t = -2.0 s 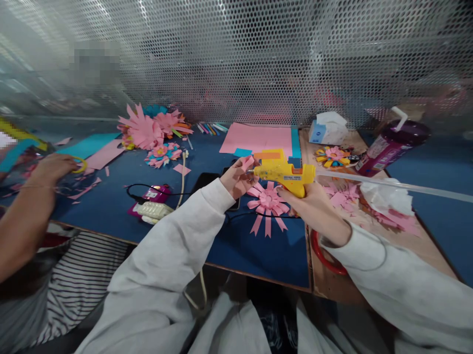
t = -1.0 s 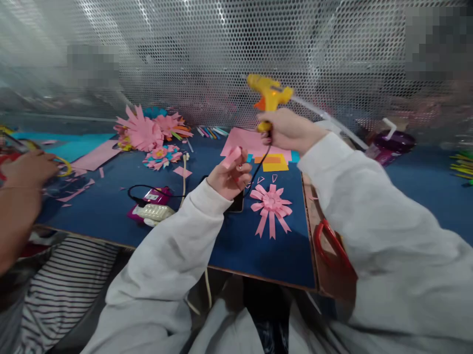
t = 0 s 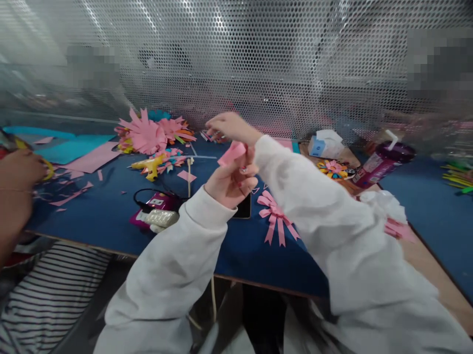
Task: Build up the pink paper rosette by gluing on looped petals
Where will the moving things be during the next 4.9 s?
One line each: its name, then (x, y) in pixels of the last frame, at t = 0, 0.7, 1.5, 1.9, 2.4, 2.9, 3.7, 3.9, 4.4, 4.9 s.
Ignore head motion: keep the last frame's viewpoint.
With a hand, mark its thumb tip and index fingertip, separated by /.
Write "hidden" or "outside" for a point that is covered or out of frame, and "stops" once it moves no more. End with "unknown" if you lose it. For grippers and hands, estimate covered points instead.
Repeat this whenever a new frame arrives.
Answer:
pink looped paper petal: (232, 153) (307, 184) (296, 193) (293, 193) (292, 196) stops
left hand: (244, 150)/(245, 147) (303, 194)/(307, 192) (279, 209)/(281, 206) (281, 206)/(280, 205) (277, 205)/(281, 202) (278, 205)/(277, 203) (279, 206)/(279, 202) (281, 208)/(281, 200) (290, 213)/(285, 202) (290, 217)/(284, 205)

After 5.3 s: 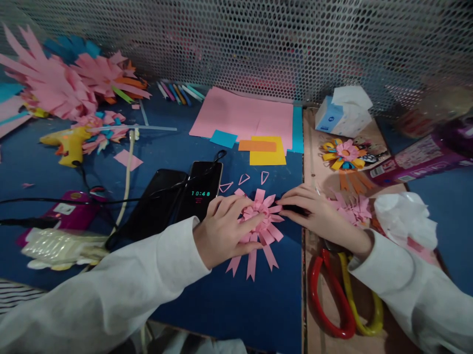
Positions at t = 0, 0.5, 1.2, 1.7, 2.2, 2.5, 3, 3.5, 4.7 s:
pink paper rosette: (259, 216) (259, 216) (259, 216) (259, 216) (259, 191) (268, 209) (270, 225) (268, 227) (270, 230)
left hand: (266, 244)/(264, 218) (257, 230)/(262, 217) (261, 231)/(261, 217) (255, 224)/(255, 228) (241, 197)/(238, 195) (251, 214)/(240, 208) (258, 227)/(247, 224) (257, 224)/(248, 223) (266, 241)/(255, 224)
right hand: (282, 211)/(277, 207) (282, 210)/(276, 208) (283, 211)/(276, 203) (294, 199)/(286, 189) (325, 190)/(315, 179) (309, 215)/(299, 194) (290, 228)/(288, 222) (285, 232)/(287, 231) (281, 240)/(284, 241)

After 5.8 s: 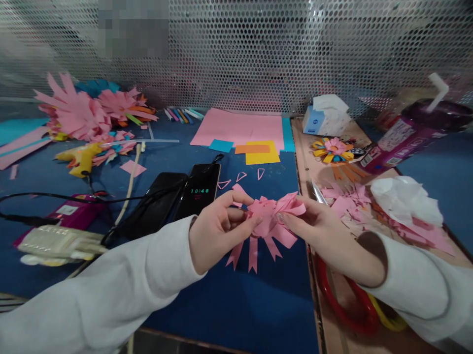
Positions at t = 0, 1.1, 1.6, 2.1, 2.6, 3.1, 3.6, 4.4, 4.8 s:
left hand: (262, 218)/(253, 207) (261, 217)/(252, 207) (249, 225)/(252, 226) (250, 227)/(260, 229) (262, 216)/(258, 198) (266, 224)/(257, 225) (262, 224)/(256, 228) (261, 226)/(258, 228) (265, 217)/(250, 219)
right hand: (278, 213)/(280, 221) (278, 215)/(279, 221) (317, 192)/(300, 193) (280, 223)/(290, 233) (275, 226)/(270, 225) (276, 224)/(278, 221) (277, 223)/(275, 222) (278, 224)/(279, 223) (287, 210)/(288, 219)

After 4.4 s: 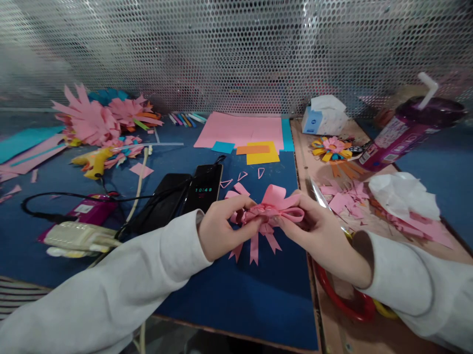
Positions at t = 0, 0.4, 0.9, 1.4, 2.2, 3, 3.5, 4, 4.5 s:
pink paper rosette: (267, 212) (263, 208) (262, 209) (262, 211) (262, 209) (268, 209) (269, 211) (269, 212) (282, 179)
left hand: (260, 219)/(257, 222) (263, 211)/(250, 213) (264, 213)/(251, 214) (264, 215)/(253, 216) (268, 212)/(254, 214) (263, 218)/(259, 218) (270, 216)/(260, 209) (266, 216)/(259, 211) (234, 181)/(236, 180)
right hand: (275, 217)/(277, 217) (284, 204)/(285, 213) (284, 203)/(290, 217) (284, 204)/(290, 217) (284, 202)/(287, 212) (275, 218)/(274, 215) (274, 215)/(272, 217) (274, 218)/(272, 217) (291, 179)/(288, 178)

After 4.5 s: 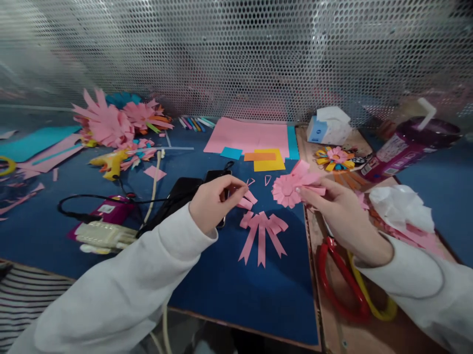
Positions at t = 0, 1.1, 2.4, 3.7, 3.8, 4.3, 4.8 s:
pink paper rosette: (290, 189) (260, 209) stops
left hand: (247, 190)/(247, 188) (241, 204)/(241, 201) (238, 206)/(252, 197) (244, 229)/(235, 223) (244, 227)/(234, 221) (241, 226)/(232, 222) (239, 226)/(232, 221)
right hand: (298, 191)/(296, 189) (268, 205)/(268, 197) (265, 220)/(265, 218) (282, 215)/(281, 214) (283, 214)/(281, 213) (284, 212)/(284, 216) (281, 210)/(284, 213)

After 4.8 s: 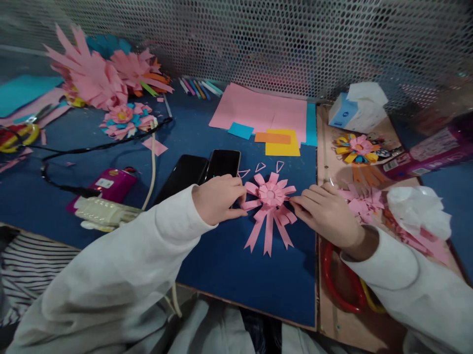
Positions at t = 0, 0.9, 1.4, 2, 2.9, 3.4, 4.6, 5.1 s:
left hand: (246, 213)/(238, 207) (248, 210)/(241, 204) (248, 210)/(242, 203) (245, 190)/(244, 182) (247, 189)/(248, 185) (254, 186)/(252, 177) (263, 206)/(266, 188) (252, 183)/(259, 175)
right hand: (292, 201)/(294, 204) (292, 203)/(292, 204) (292, 203)/(292, 204) (291, 204)/(293, 205) (292, 204)/(292, 204) (300, 196)/(296, 191) (289, 179)/(274, 172) (272, 211)/(272, 203)

